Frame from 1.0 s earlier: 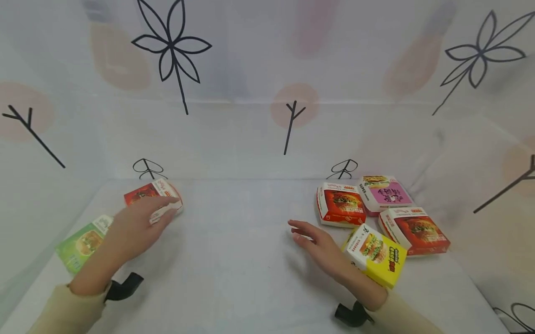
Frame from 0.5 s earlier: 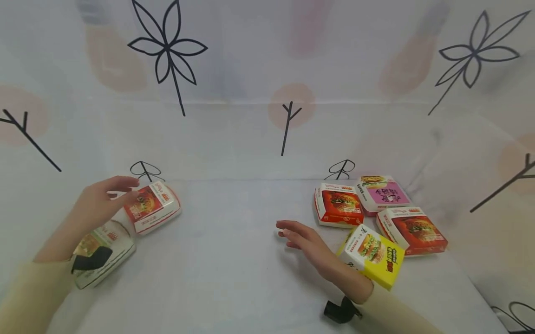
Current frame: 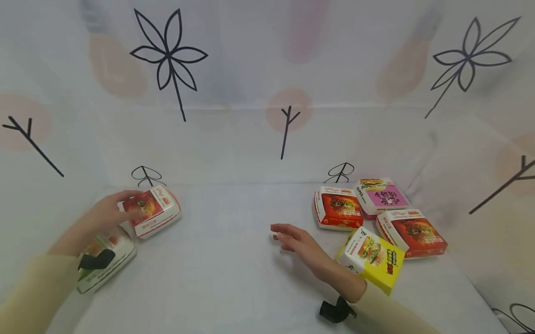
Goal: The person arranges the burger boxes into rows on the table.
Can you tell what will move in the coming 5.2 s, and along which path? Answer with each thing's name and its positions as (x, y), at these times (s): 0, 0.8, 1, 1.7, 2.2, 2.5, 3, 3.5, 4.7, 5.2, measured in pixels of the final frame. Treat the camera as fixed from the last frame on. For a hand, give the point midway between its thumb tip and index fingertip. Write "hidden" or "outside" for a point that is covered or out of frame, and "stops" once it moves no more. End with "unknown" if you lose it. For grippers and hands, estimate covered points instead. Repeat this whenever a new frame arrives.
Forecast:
red and white burger box: (153, 210) (155, 210) (162, 211) (192, 213) (206, 212) (213, 212) (219, 210) (218, 209) (220, 207) (220, 205)
left hand: (150, 204) (155, 207) (163, 208) (194, 211) (209, 210) (216, 209) (221, 207) (217, 205) (213, 210) (208, 208)
right hand: (282, 231) (282, 228) (281, 226) (271, 216) (255, 203) (246, 197) (238, 191) (240, 196) (243, 199) (246, 203)

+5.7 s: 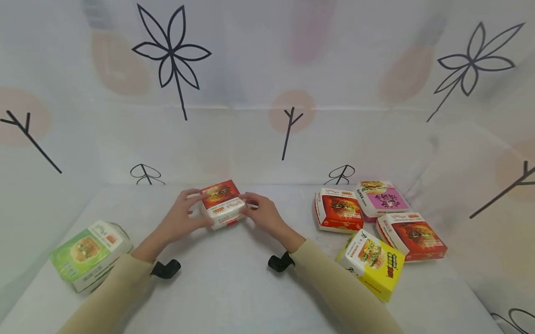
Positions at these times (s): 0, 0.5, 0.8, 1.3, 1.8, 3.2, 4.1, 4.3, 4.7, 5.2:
red and white burger box: (223, 203) (226, 204) (226, 204) (221, 201) (210, 200) (205, 196) stops
left hand: (217, 208) (223, 209) (223, 208) (217, 207) (206, 205) (198, 203) (159, 214) (133, 218) (93, 235) (99, 245)
right hand: (246, 204) (247, 207) (247, 208) (240, 208) (231, 206) (224, 202) (234, 202) (236, 204) (233, 211) (226, 227)

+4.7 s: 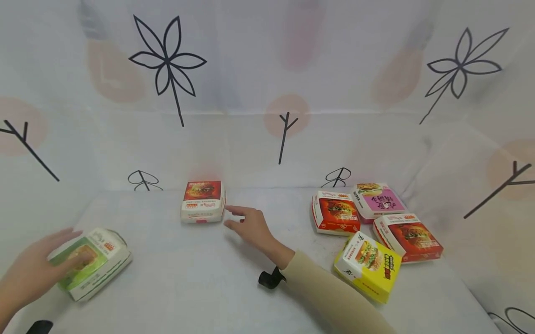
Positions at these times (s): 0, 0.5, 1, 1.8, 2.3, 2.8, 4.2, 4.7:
green and white burger box: (90, 263) (95, 265) (120, 267) (176, 257) (197, 252) stops
left hand: (90, 242) (96, 252) (124, 256) (184, 248) (206, 244) (209, 242) (183, 254) (181, 251)
right hand: (231, 216) (224, 232) (219, 240) (219, 238) (221, 230) (219, 232) (218, 246) (219, 256)

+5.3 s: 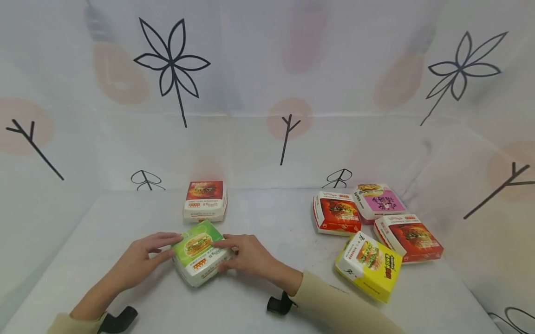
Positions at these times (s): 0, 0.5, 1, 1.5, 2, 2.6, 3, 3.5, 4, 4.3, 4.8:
green and white burger box: (201, 251) (201, 250) (202, 249) (202, 246) (203, 242) (204, 240) (202, 241) stops
left hand: (187, 246) (192, 248) (198, 249) (200, 247) (199, 247) (195, 250) stops
right hand: (220, 259) (219, 256) (221, 250) (222, 249) (224, 247) (225, 248) (223, 248) (225, 248) (242, 233) (265, 216) (319, 192)

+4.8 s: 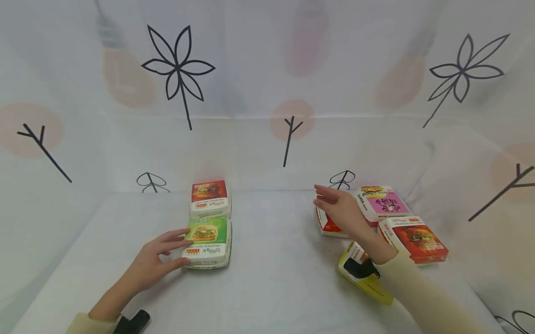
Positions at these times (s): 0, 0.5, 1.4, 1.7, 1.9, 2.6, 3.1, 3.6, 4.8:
red and white burger box: (339, 214) (339, 214) (339, 214) (340, 214) (339, 214) (318, 213) (296, 212) (280, 210) (268, 206)
left hand: (200, 253) (200, 253) (196, 250) (196, 251) (196, 251) (196, 250) (197, 250) (195, 253) (220, 202)
right hand: (322, 194) (357, 185) (359, 199) (358, 204) (356, 205) (334, 205) (312, 203) (296, 201) (285, 195)

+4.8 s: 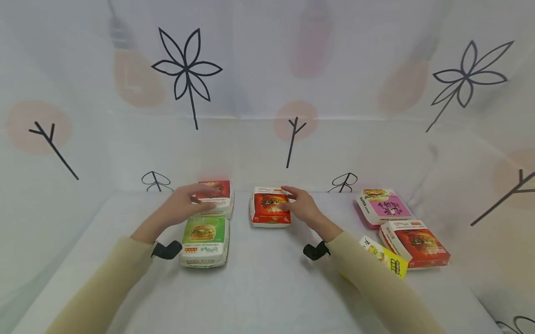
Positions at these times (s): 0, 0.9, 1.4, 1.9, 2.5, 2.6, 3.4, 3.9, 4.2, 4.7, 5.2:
left hand: (224, 201) (255, 194) (258, 201) (259, 204) (257, 206) (257, 208) (260, 209) (264, 210) (263, 209) (261, 207) (260, 203)

